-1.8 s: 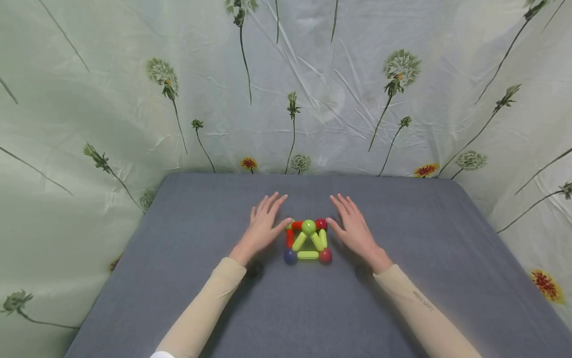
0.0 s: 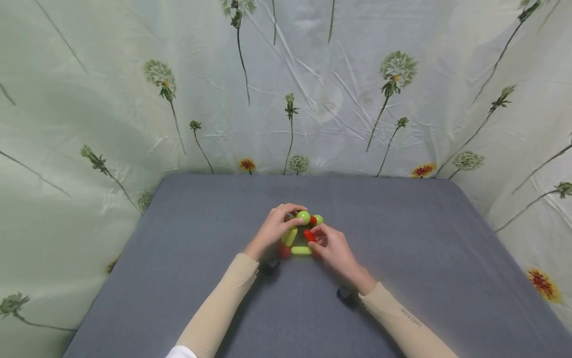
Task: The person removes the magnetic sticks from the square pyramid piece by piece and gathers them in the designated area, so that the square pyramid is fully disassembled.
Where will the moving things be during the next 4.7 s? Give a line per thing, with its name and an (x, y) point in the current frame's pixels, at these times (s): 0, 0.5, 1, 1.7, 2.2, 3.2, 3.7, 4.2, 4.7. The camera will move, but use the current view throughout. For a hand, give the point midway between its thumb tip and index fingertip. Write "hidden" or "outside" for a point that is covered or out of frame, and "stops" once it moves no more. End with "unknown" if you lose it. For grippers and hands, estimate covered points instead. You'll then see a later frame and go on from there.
green magnetic ball: (303, 218) (308, 220) (305, 222) (308, 231) (297, 209) stops
green magnetic ball: (318, 220) (327, 235) (320, 251) (322, 264) stops
red magnetic ball: (285, 252) hidden hidden hidden (286, 231) stops
red magnetic ball: (310, 248) (303, 259) (288, 258) (287, 264) stops
blue magnetic ball: hidden hidden (312, 220) (319, 232) stops
yellow-green magnetic stick: (290, 237) hidden hidden (293, 229) (293, 229) (293, 229) (295, 228) (262, 211) (249, 205)
red magnetic stick: (309, 236) (302, 241) (292, 242) (293, 247) stops
red magnetic stick: (313, 221) (318, 229) (312, 236) (313, 251) stops
yellow-green magnetic stick: (301, 251) (290, 245) stops
red magnetic stick: hidden (314, 248) (304, 253) (305, 264) stops
left hand: (304, 217) (307, 219) (306, 222) (308, 231) (297, 209) (290, 202) (293, 228) (261, 213) (245, 204)
right hand: (307, 240) (314, 230) (309, 240) (310, 235) (312, 234) stops

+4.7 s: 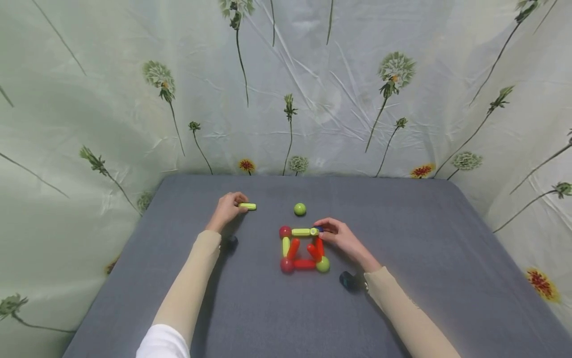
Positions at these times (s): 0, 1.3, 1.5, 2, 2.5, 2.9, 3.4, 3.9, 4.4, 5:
yellow-green magnetic stick: (314, 232) (257, 215) (249, 215) (249, 210) stops
red magnetic stick: (293, 249) (293, 249) (293, 249) (293, 249) (293, 247) (288, 241) (249, 215) stops
red magnetic stick: (313, 252) (313, 252) (313, 252) (313, 252) (313, 252) (313, 252) (313, 252) (313, 252) (310, 252) (254, 223)
left hand: (244, 205) (248, 216) (238, 215) (246, 210) (295, 248) (284, 238) (239, 215) (264, 219) (310, 254) (247, 224)

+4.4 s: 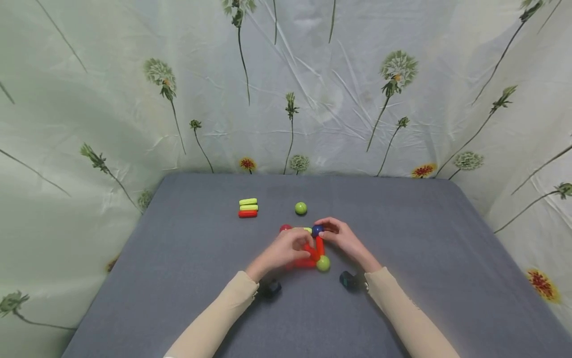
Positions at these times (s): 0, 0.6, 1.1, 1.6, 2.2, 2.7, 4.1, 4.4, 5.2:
red magnetic ball: (285, 229) (285, 229) (285, 229) (287, 229) (286, 207) stops
red magnetic stick: (311, 252) (255, 222) (250, 218) stops
yellow-green magnetic stick: (306, 230) (306, 230) (306, 230) (306, 230) (306, 230) (306, 230) (249, 224) stops
yellow-green magnetic stick: (286, 245) (286, 245) (286, 245) (286, 245) (286, 245) (286, 245) (286, 245) (286, 245) (250, 231)
left hand: (311, 253) (248, 223) (248, 216) (287, 233) (287, 206) (291, 223) (247, 223) (285, 243) (242, 232)

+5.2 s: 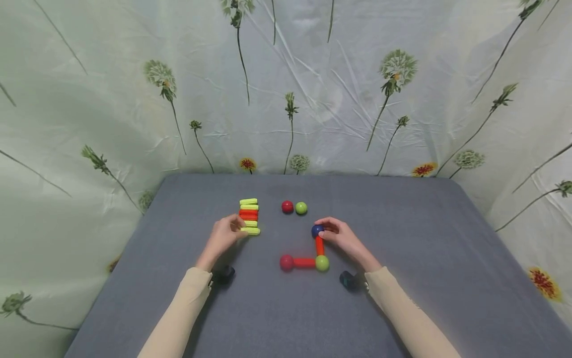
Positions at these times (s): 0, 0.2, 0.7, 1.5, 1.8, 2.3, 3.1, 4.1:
green magnetic ball: (322, 263) (322, 263) (322, 263) (322, 263) (322, 263) (322, 263) (307, 261) (280, 215)
red magnetic ball: (287, 263) (287, 263) (287, 261) (289, 219) stops
red magnetic stick: (305, 263) (305, 263) (305, 263) (305, 263) (305, 263) (304, 263) (293, 254) hidden
left hand: (242, 232) (237, 231) (286, 265) (288, 220) (286, 220) (304, 266) (293, 257) (259, 237)

